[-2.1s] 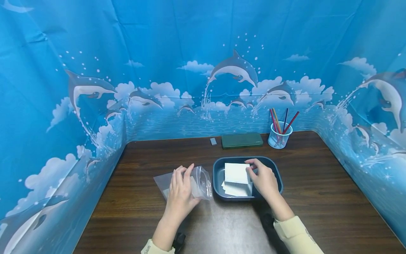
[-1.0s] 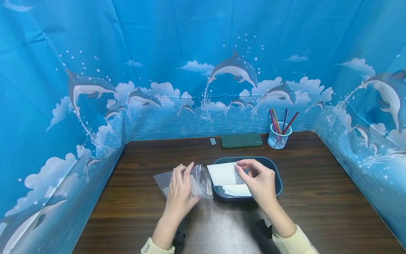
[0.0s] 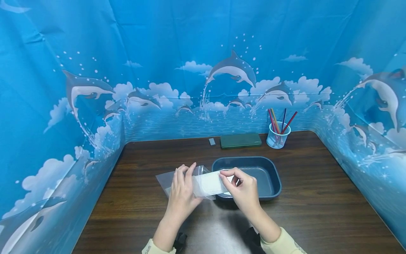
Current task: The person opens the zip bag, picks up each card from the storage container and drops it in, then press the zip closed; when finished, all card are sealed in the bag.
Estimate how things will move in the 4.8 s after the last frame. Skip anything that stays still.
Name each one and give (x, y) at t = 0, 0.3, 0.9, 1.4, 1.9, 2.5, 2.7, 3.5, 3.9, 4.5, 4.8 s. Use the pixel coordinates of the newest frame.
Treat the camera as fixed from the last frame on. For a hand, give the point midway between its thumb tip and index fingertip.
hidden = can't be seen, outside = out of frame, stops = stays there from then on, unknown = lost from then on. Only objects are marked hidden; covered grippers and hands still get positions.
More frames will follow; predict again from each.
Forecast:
white paper card: (209, 184) (207, 185) (199, 189) hidden hidden hidden hidden hidden hidden hidden hidden
white paper card: (236, 186) (236, 186) (236, 186) (236, 186) (236, 186) (236, 186) (235, 184) (236, 176) (235, 175) (236, 174) (238, 172)
right hand: (217, 175) (214, 176) (203, 184) (210, 182) (239, 185) (241, 188) (241, 188) (241, 178) (243, 176) (242, 169) (242, 164)

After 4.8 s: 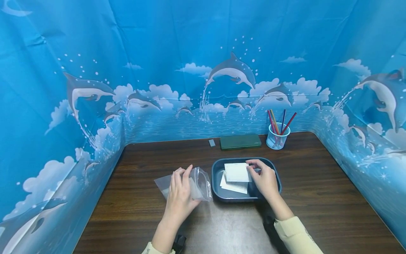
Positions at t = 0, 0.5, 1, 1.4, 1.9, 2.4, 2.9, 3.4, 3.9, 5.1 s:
white paper card: (237, 172) (232, 169) (222, 171) (217, 179) (215, 182) (206, 186) (201, 186) (203, 184) (204, 184) (200, 187)
right hand: (242, 165) (241, 160) (232, 162) (226, 168) (223, 172) (210, 178) (205, 179) (207, 177) (208, 177) (204, 180)

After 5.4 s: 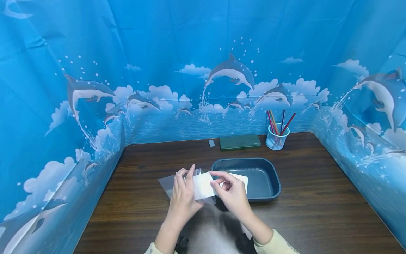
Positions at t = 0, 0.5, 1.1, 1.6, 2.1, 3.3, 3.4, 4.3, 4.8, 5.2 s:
white card with butterfly print: (236, 181) (236, 181) (236, 181) (236, 181) (236, 181) (236, 176) (236, 176) (236, 177) (230, 171) (221, 175)
right hand: (206, 178) (201, 184) (201, 186) (234, 180) (238, 183) (241, 175) (241, 175) (240, 169) (237, 160) (231, 165)

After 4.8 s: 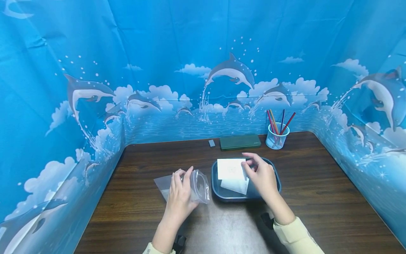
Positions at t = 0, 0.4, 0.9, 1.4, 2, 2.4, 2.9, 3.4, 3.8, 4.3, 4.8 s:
white card with butterfly print: (232, 169) (224, 173) (212, 185) (205, 189) (198, 192) hidden hidden hidden hidden hidden hidden
right hand: (238, 159) (232, 164) (220, 175) (211, 179) (202, 184) (197, 188) (224, 178) (239, 184) (239, 185) (240, 182) (239, 171)

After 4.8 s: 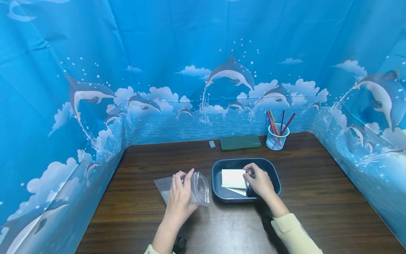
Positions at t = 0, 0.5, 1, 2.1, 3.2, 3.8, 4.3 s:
white paper card: (234, 179) (236, 174) (229, 173) (209, 186) (200, 192) hidden hidden
right hand: (240, 172) (240, 165) (237, 162) (214, 176) (199, 188) (223, 176) (241, 182)

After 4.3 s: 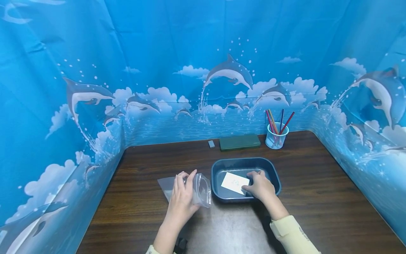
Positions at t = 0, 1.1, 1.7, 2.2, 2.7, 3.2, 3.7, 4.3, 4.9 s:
white card with butterfly print: (235, 183) (236, 182) (237, 173) (234, 171) (228, 169) (215, 184) (208, 189) (202, 191) (196, 194)
right hand: (240, 182) (240, 184) (240, 173) (239, 165) (236, 161) (223, 173) (214, 179) (206, 183) (197, 188)

